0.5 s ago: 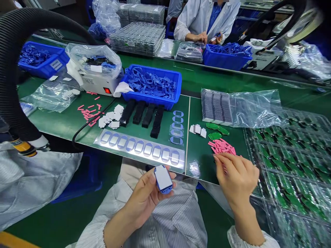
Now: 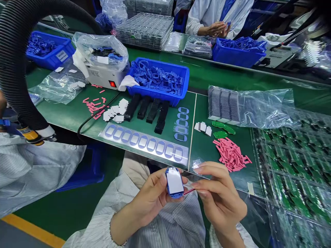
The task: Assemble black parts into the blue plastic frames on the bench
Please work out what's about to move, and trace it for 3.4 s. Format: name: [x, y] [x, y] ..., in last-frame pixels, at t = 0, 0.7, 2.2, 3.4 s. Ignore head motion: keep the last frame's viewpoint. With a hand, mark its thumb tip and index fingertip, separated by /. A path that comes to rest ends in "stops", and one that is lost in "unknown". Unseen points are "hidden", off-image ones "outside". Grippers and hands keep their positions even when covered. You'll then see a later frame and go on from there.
blue plastic frame with white panel: [175, 183] [177, 185] [172, 183] [172, 198]
small pink strip: [189, 192] [181, 197] hidden hidden
short clear film strip of oval lenses: [182, 124] [182, 124] [182, 124] [180, 135]
left hand: [167, 174]/[179, 172] [169, 178]/[181, 173] [170, 198]/[182, 189] [172, 202]/[176, 195]
right hand: [200, 188]/[192, 186] [191, 195]/[185, 195] [175, 190]/[175, 180] [186, 165]/[184, 152]

